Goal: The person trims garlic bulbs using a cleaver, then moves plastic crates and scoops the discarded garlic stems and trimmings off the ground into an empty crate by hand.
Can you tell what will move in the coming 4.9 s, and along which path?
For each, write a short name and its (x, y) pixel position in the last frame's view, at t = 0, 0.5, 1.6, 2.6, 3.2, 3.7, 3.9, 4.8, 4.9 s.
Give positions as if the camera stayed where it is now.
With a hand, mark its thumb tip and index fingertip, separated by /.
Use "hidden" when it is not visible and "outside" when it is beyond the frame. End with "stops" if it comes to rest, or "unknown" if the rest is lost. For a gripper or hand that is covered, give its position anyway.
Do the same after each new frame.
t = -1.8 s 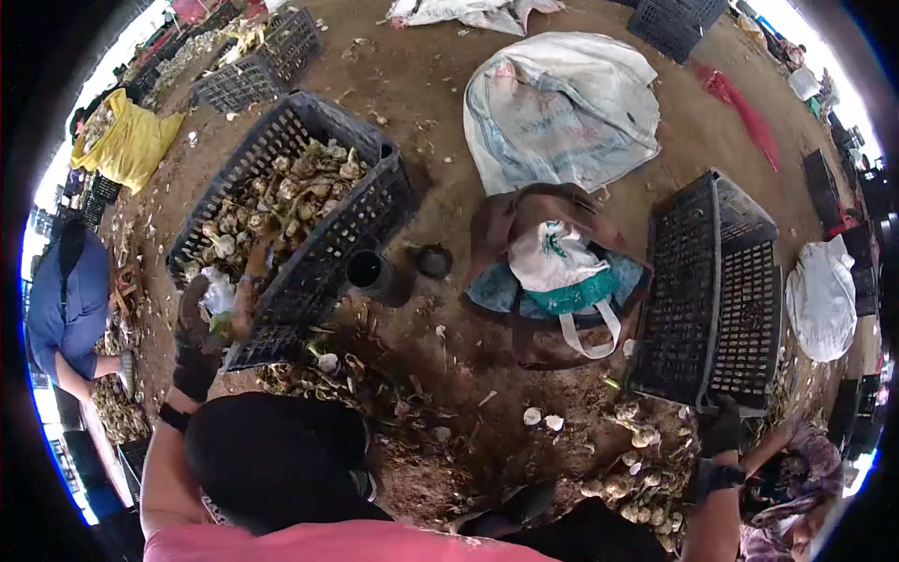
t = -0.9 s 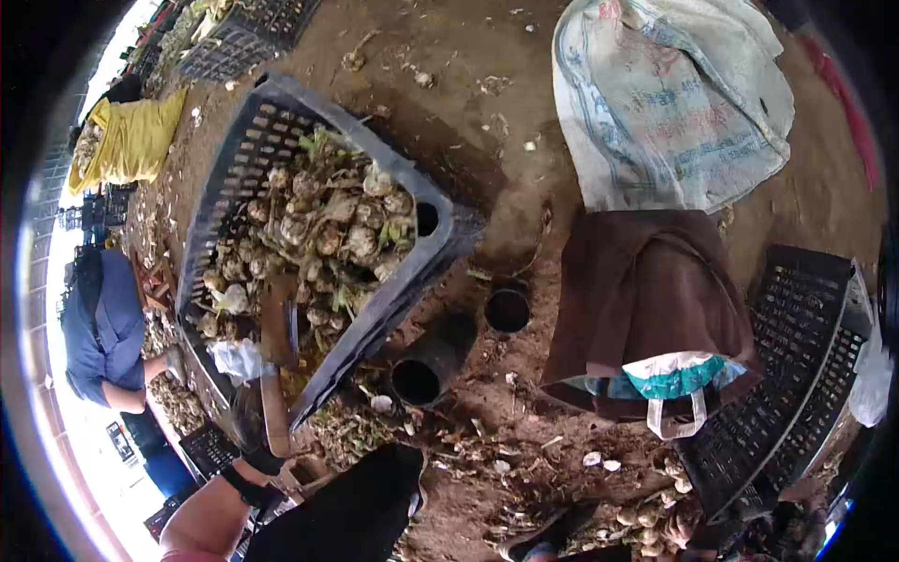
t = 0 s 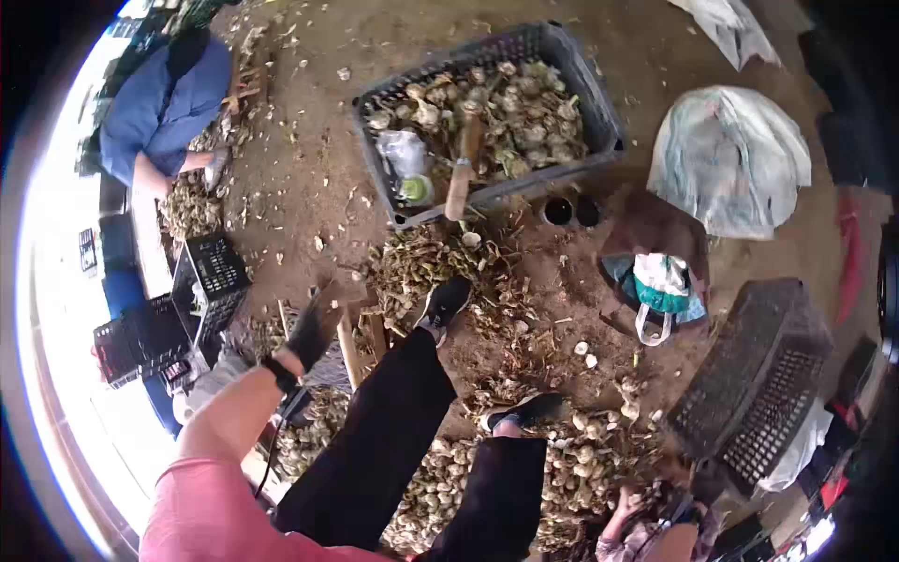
dark gray perforated plastic crate: (751, 386) (764, 305) (281, 221) stops
wooden folding stool with woven seat: (330, 348) (330, 348) (330, 348) (335, 351) (321, 351) (325, 365) (333, 356) (154, 262) (153, 199)
left hand: (347, 296)/(349, 275) (316, 447)/(321, 441) (393, 446)/(395, 434) (301, 364)/(293, 361) (285, 322)/(287, 317) (287, 338)/(289, 330) (309, 341)/(312, 330) (98, 254)/(94, 212) (100, 247)/(93, 219)
right hand: (677, 432)/(675, 424) (641, 451)/(639, 430) (312, 276)/(327, 274) (492, 297)/(494, 290) (622, 479)/(625, 481) (519, 363)/(532, 352) (422, 344)/(433, 307) (152, 227)/(166, 201) (163, 167)/(177, 145)

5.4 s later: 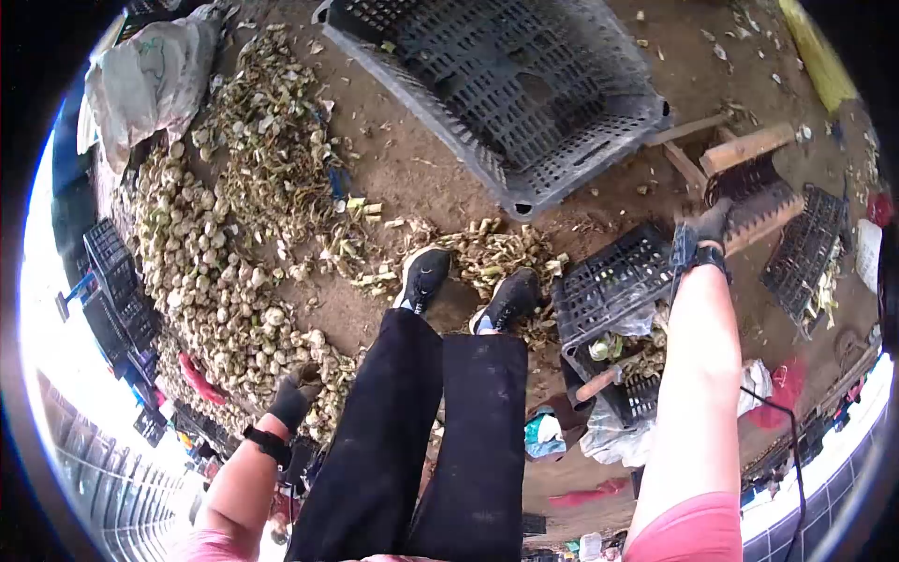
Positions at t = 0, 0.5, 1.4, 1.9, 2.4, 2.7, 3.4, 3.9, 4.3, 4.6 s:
dark gray perforated plastic crate: (499, 84) (505, 66) (279, 169) (242, 299) (386, 375) (455, 356) (461, 355) (450, 355) (422, 358) (377, 340)
wooden folding stool with woven seat: (737, 190) (724, 166) (724, 166) hidden hidden hidden hidden hidden hidden hidden
pile of garlic stems and trimmings: (274, 140) (274, 140) (274, 140) (274, 140) (274, 140) (274, 140) (274, 140) (259, 189) (280, 177) (280, 177)
left hand: (321, 382)/(319, 366) (354, 394)/(352, 373) (205, 374)/(211, 321) (218, 359)/(222, 352) (419, 435)/(420, 433) (485, 413)/(482, 414) (487, 412)/(494, 422) (482, 414)/(483, 421) (387, 405)/(380, 429) (315, 350)/(294, 375)
right hand: (732, 196)/(705, 188) (545, 163)/(562, 163) (297, 291)/(299, 250) (230, 281)/(246, 271) (162, 128)/(158, 115) (250, 254)/(235, 252) (315, 318)/(305, 319) (312, 247)/(300, 259) (419, 267)/(428, 255) (422, 253)/(432, 251)

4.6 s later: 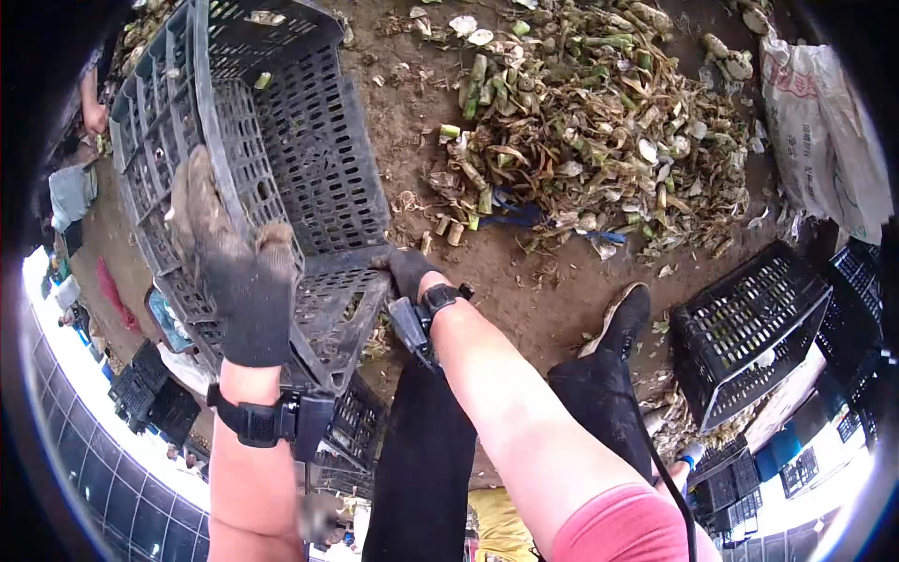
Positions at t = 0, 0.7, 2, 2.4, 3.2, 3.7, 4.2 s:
dark gray perforated plastic crate: (260, 190) (557, 189) (461, 147) (539, 177) (427, 201) (428, 174) (429, 151)
pile of garlic stems and trimmings: (597, 126) (645, 134) (623, 123) (611, 126) (626, 125) stops
left hand: (249, 259)/(175, 201) (527, 214)/(518, 119) (219, 40)/outside unknown
right hand: (379, 256)/(379, 261) (638, 222)/(643, 222) (708, 167)/(698, 132) (671, 185)/(667, 159) (715, 8)/outside outside unknown

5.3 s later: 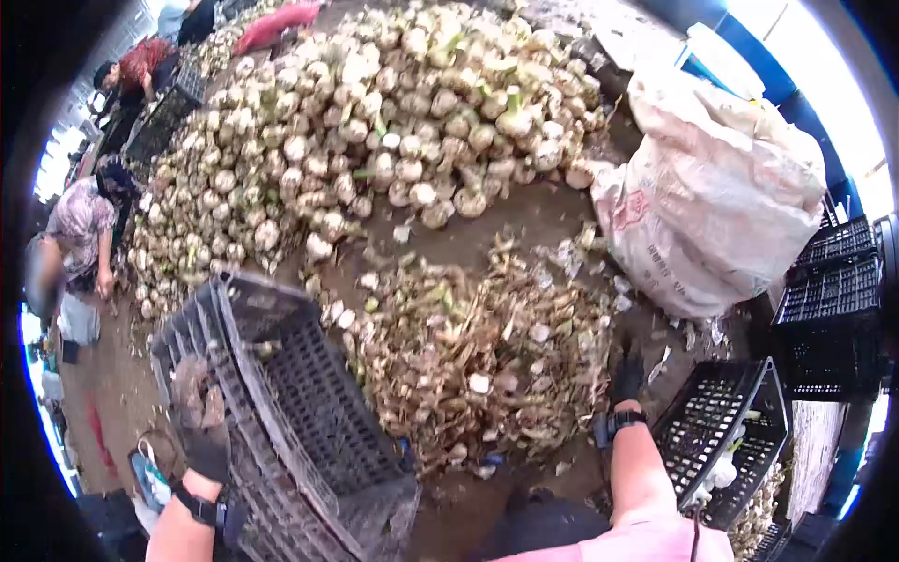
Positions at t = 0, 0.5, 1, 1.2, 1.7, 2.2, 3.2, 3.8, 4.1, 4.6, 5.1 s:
dark gray perforated plastic crate: (288, 421) (280, 439) (262, 431) (265, 429) (282, 438) (293, 425) (281, 448) (277, 449) (270, 455) (262, 489) (227, 486)
pile of garlic stems and trimmings: (471, 358) (410, 365) (340, 407) (336, 415) (338, 424) (349, 426) (334, 415) (344, 414) (345, 433) (383, 433) (276, 442)
left hand: (211, 386)/(201, 361) (211, 384)/(204, 361) (212, 386)/(204, 363) (213, 386)/(203, 361) (207, 388)/(199, 364) (205, 389)/(197, 364) (211, 387)/(203, 366) (211, 390)/(198, 367) (211, 390)/(202, 370) (314, 465)/(286, 419) (189, 491)/(168, 456)
right hand: (611, 336)/(623, 322) (436, 363)/(440, 322) (321, 388)/(314, 365) (359, 260)/(366, 234) (320, 416)/(299, 382) (472, 317)/(474, 294) (361, 428)/(366, 389) (390, 312)/(400, 274) (305, 429)/(294, 389) (402, 455)/(407, 422) (283, 522)/(250, 485)

